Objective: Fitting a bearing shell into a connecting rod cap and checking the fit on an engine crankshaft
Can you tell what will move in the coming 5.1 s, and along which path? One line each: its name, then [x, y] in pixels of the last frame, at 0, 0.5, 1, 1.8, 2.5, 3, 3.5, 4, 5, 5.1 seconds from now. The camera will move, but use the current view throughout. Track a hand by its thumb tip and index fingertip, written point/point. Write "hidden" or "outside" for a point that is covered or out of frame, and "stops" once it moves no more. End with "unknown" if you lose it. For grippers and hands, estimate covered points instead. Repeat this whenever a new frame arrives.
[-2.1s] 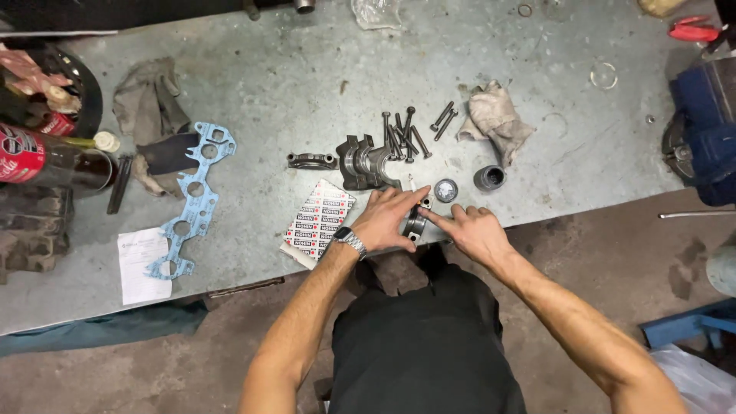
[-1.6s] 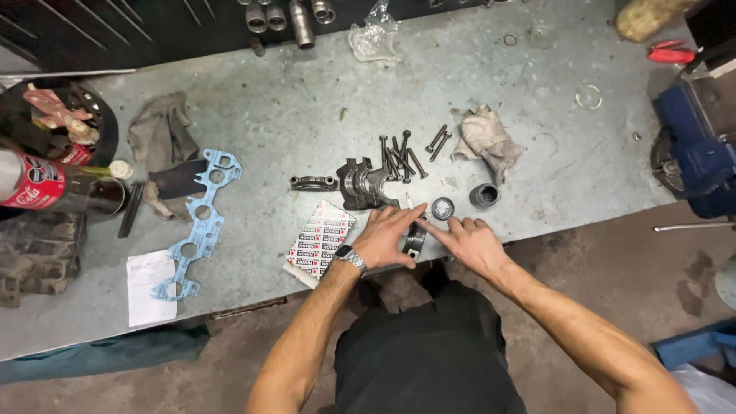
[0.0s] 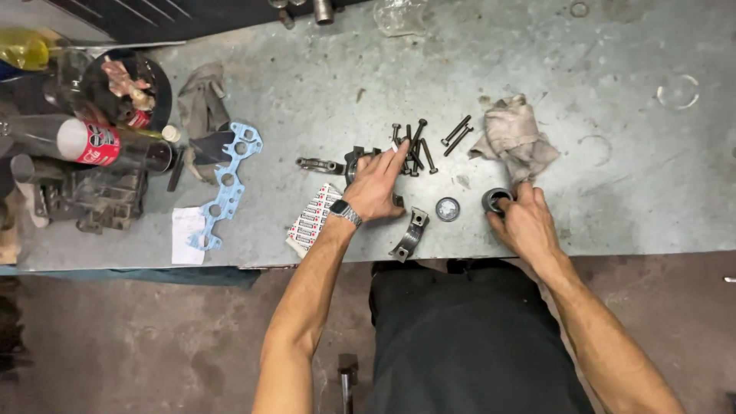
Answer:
dark steel bearing cap: [409, 235] [409, 235] [411, 237] [439, 192] stops
grey steel bearing cap: [384, 191] [368, 227] [357, 242] [360, 241] [357, 246] [359, 243] [364, 242] [368, 244] [366, 245] [364, 248]
cigarette: [394, 147] [343, 194] [341, 210] [348, 204] [353, 209] [355, 207] [354, 205] [361, 209] stops
left hand: [401, 213]/[404, 145] [375, 258]/[358, 191] [358, 272]/[353, 208] [356, 271]/[361, 205] [349, 271]/[366, 211] [349, 272]/[366, 211] [351, 272]/[368, 209] [358, 276]/[370, 210] [353, 269]/[371, 210] [352, 269]/[371, 210]
right hand: [490, 219]/[499, 209] [481, 230]/[503, 208] [388, 255]/[423, 255] [384, 271]/[370, 249] [376, 275]/[363, 254] [390, 257]/[365, 244] [477, 206]/[495, 201] [492, 200]/[510, 200] [388, 266]/[374, 254] [390, 251]/[370, 241]

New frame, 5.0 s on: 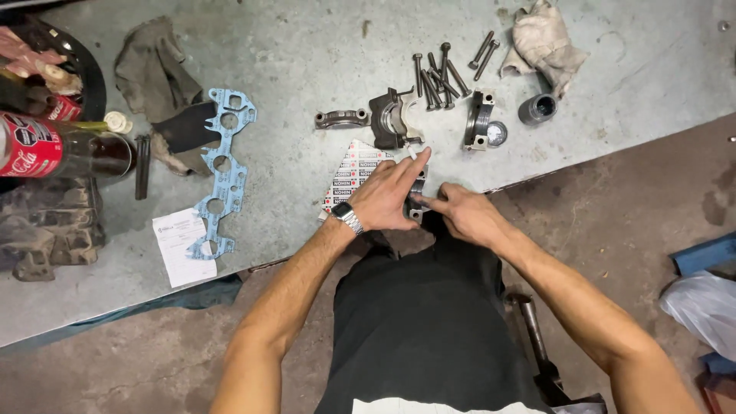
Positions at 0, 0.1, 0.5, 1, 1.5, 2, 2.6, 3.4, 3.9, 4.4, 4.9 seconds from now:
grey steel bearing cap: [416, 195] [415, 200] [415, 190] [447, 154] [452, 141] stops
blackened steel bearing cap: [391, 118] [391, 118] [391, 118] [391, 118] [391, 118] [407, 138] [439, 203] [438, 254] [434, 273] [431, 272] [428, 261]
cigarette: [412, 153] [412, 153] [410, 147] [454, 99] [395, 64] [423, 77] [408, 168] [417, 206] [410, 225] [405, 220] [403, 212]
left hand: [415, 224]/[429, 150] [415, 223]/[429, 150] [415, 222]/[428, 147] [449, 177]/[466, 100] [425, 150]/[417, 55] [418, 153]/[438, 75] [451, 238]/[435, 158] [442, 294]/[447, 202] [435, 313]/[444, 223] [435, 320]/[426, 219] [439, 312]/[423, 207]
right hand: [446, 212]/[427, 204] [451, 193]/[425, 188] [445, 201]/[423, 194] [494, 210]/[502, 173] [544, 174]/[561, 143] [537, 131]/[550, 112] [534, 147]/[550, 128] [465, 291]/[432, 263] [460, 282]/[425, 271] [473, 257]/[423, 268] [462, 245]/[427, 254]

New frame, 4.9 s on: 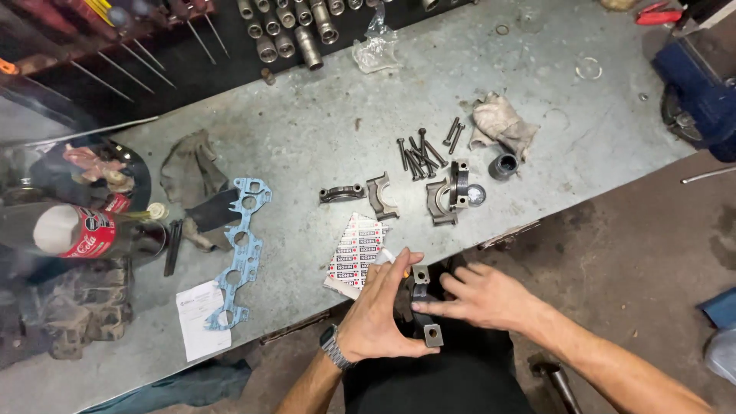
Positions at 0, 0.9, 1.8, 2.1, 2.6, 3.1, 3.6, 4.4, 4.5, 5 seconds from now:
blackened steel bearing cap: [422, 306] [417, 289] [419, 294] [398, 282] [374, 285] [416, 281] [418, 287] [420, 303] [419, 300] [427, 222]
cigarette: [392, 259] [386, 243] [399, 255] [377, 248] [347, 247] [387, 240] [390, 243] [394, 255] [395, 250] [423, 178]
left hand: [434, 351]/[407, 252] [433, 333]/[400, 234] [435, 328]/[401, 238] [418, 322]/[378, 233] [364, 283]/[355, 236] [435, 328]/[395, 223] [435, 332]/[400, 227] [430, 349]/[409, 244] [430, 347]/[411, 244] [429, 240]/[436, 177]
right hand: [453, 289]/[419, 298] [460, 276]/[436, 265] [497, 187]/[507, 177] [490, 185]/[497, 176] [501, 188]/[494, 171] [454, 283]/[451, 255] [449, 288]/[440, 278] [443, 335]/[413, 308] [447, 338]/[422, 313] [536, 302]/[522, 286]

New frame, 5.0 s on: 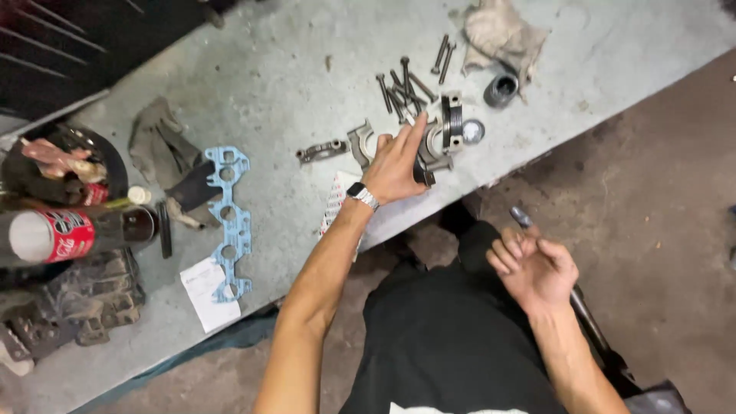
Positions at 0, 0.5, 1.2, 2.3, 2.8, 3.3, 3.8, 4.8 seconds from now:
blackened steel bearing cap: [421, 168] [413, 154] stops
grey steel bearing cap: [360, 145] [372, 163] [385, 181] [397, 310] [393, 304] [407, 307] [392, 282] [384, 288]
cigarette: [409, 118] [361, 109] [344, 151] [353, 263] [349, 260] [357, 268] [349, 242] [344, 245]
left hand: [425, 188]/[424, 116] [380, 182]/[372, 100] [403, 215]/[349, 141] [412, 352]/[355, 244] [410, 348]/[353, 245] [428, 349]/[361, 254] [415, 330]/[352, 227] [407, 335]/[349, 228]
right hand: [542, 246]/[527, 232] [514, 150]/[525, 140] [494, 115]/[516, 95] [439, 266]/[399, 286] [449, 248]/[426, 237] [493, 111]/[505, 99] [457, 225]/[451, 202] [431, 250]/[403, 245]

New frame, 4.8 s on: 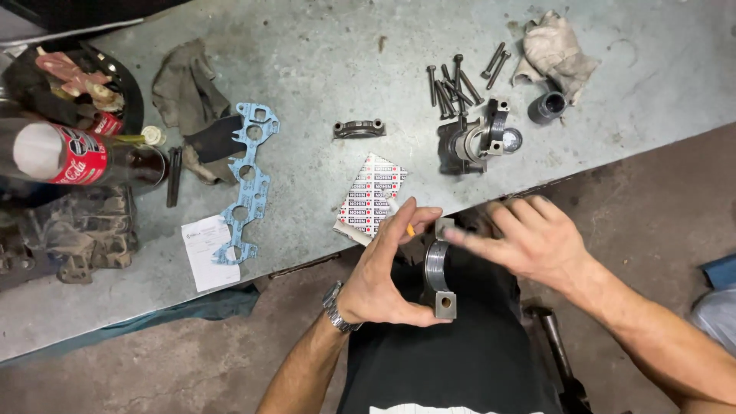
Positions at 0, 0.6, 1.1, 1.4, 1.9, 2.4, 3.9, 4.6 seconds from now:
grey steel bearing cap: [437, 268] [437, 255] [439, 153] [429, 162] stops
steel bearing cap with flanged shell: [359, 128] [359, 128] [359, 128] [359, 128] [361, 141] [382, 148] [437, 244] [437, 236]
cigarette: [401, 217] [410, 206] [429, 115] [304, 99] [325, 100] hidden [398, 199] [405, 204]
left hand: [446, 321]/[415, 200] [441, 297]/[426, 189] [439, 183]/[444, 109] [383, 133]/[329, 87] [386, 132]/[329, 91] [356, 134]/[374, 138] [429, 282]/[388, 176] [431, 259]/[391, 185]
right hand: [475, 243]/[452, 232] [470, 298]/[438, 261] [526, 228]/[527, 224] [554, 135]/[569, 125] [540, 128]/[551, 117] [546, 128]/[570, 102] [445, 250]/[450, 223] [542, 124]/[556, 113]

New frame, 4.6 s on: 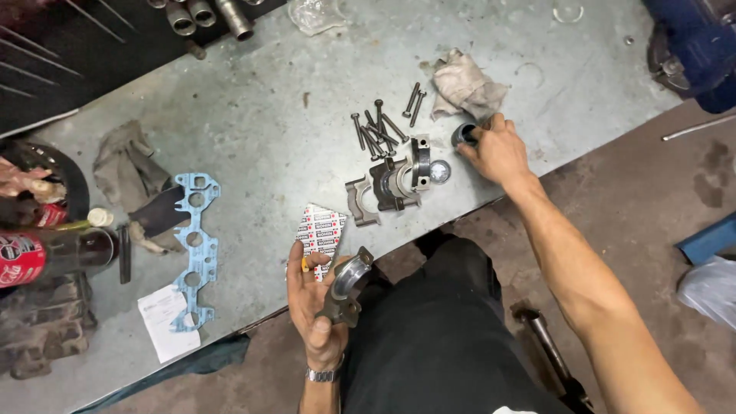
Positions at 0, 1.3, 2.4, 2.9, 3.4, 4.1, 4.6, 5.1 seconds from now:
steel bearing cap with flanged shell: [344, 287] [317, 304] [328, 280] [346, 287] [355, 291] [339, 321] [337, 322] [315, 317]
cigarette: [304, 265] [265, 277] [281, 260] [288, 268] [301, 267] [289, 288] [282, 279] [261, 275]
left hand: [323, 320]/[298, 243] [290, 346]/[266, 250] [307, 322]/[277, 239] [346, 326]/[287, 247] [375, 335]/[304, 252] [349, 367]/[296, 269] [335, 366]/[293, 259] [312, 357]/[273, 251]
right hand: [459, 147]/[472, 135] [340, 305]/[330, 272] [402, 221]/[383, 218] [458, 147]/[472, 136] [391, 283]/[374, 255] [396, 342]/[356, 341] [361, 299]/[347, 307] [395, 293]/[355, 299]

